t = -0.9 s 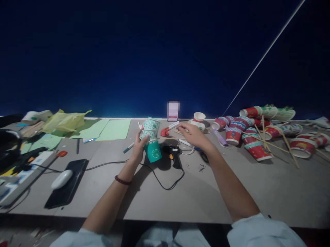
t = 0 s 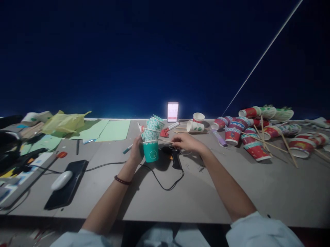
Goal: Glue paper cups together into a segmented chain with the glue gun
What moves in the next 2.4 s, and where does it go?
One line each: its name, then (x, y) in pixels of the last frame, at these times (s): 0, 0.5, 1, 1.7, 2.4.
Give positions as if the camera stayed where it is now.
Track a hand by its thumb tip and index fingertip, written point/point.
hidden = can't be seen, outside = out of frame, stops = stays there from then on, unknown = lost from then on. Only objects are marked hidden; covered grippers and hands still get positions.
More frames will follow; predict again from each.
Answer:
green and white paper cup chain on a stick: (152, 138) (165, 122) (232, 133) (226, 110) (233, 112)
left hand: (141, 134)/(147, 132) (142, 133)/(149, 131) (154, 140)/(155, 136) (156, 145)/(156, 140) (155, 143)/(153, 148)
right hand: (173, 145)/(171, 146) (182, 137)/(181, 137) (236, 157)/(234, 155) (240, 124)/(241, 123) (247, 114)/(244, 118)

